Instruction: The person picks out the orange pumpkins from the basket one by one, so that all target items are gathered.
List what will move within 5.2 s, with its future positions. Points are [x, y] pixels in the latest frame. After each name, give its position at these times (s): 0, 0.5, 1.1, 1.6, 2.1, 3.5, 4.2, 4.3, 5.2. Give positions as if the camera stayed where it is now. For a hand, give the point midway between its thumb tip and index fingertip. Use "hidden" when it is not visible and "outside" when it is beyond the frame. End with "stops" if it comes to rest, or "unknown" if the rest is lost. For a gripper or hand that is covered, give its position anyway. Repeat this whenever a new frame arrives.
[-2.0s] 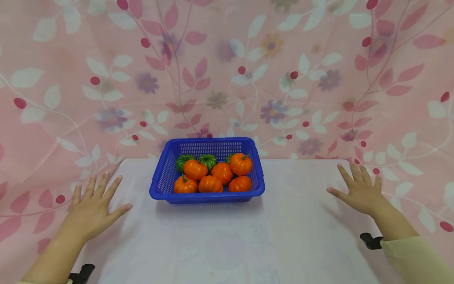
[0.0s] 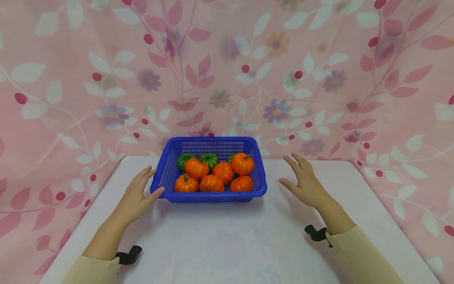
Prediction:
orange pumpkin: [243, 164] [243, 164] [243, 164] [243, 163] [244, 163] [283, 166] [280, 169] stops
right hand: [281, 169] [261, 162] [245, 157] [239, 160] [239, 160] [281, 163] stops

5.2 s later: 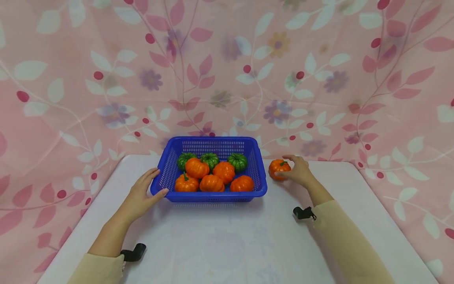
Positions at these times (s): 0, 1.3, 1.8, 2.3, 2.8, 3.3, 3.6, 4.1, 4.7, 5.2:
orange pumpkin: [242, 185] [242, 185] [242, 185] [241, 185] [241, 181] [251, 168] [272, 162] [304, 169] [315, 175] [317, 176]
right hand: [279, 165] [239, 172] [234, 175] [233, 183] [236, 177] [250, 164] [273, 158] [305, 163] [313, 168] [312, 171]

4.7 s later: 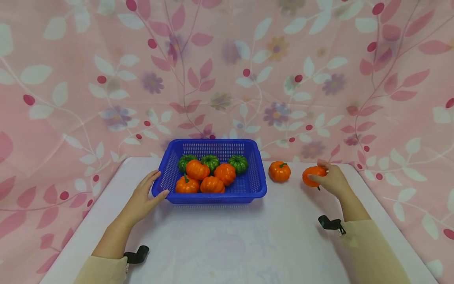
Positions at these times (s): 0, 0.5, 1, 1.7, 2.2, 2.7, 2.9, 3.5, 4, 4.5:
orange pumpkin: [314, 176] [317, 178] [309, 177] [304, 176] stops
right hand: [313, 169] [312, 172] [306, 172] [302, 172] [300, 170] [299, 169] [299, 168] [293, 159] [259, 161] [232, 164]

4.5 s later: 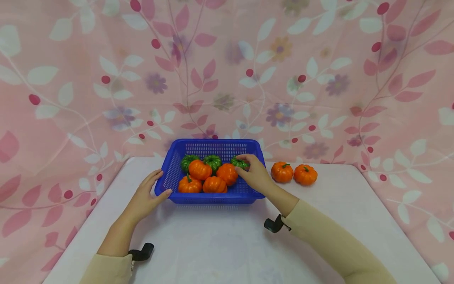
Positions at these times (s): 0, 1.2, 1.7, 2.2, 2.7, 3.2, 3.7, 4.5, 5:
orange pumpkin: [227, 174] [227, 174] [225, 175] [225, 176] [232, 168] [258, 158] [299, 159] [338, 165] [335, 171]
right hand: [235, 164] [230, 167] [226, 170] [225, 171] [233, 162] [262, 153] [305, 155] [340, 159] [334, 167]

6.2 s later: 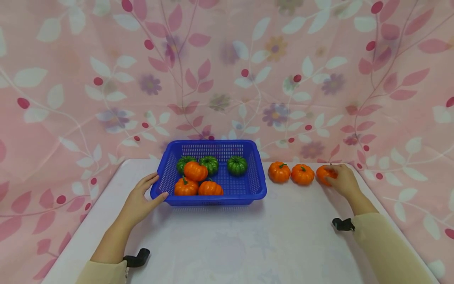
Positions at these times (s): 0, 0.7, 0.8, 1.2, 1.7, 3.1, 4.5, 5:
right hand: [325, 174] [328, 172] [328, 172] [327, 171] [327, 168] [245, 173] [208, 183] [208, 183]

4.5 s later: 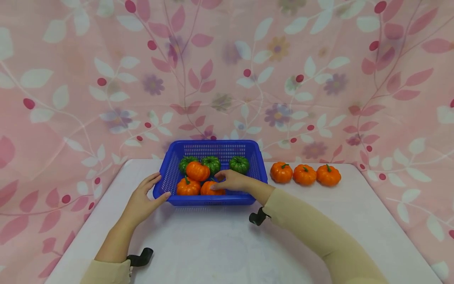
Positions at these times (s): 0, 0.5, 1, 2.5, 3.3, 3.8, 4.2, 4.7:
orange pumpkin: [212, 189] [213, 188] [229, 170] [288, 189] [287, 192] stops
right hand: [210, 182] [210, 183] [228, 165] [286, 189] [285, 191] [285, 190] [287, 185] [270, 169]

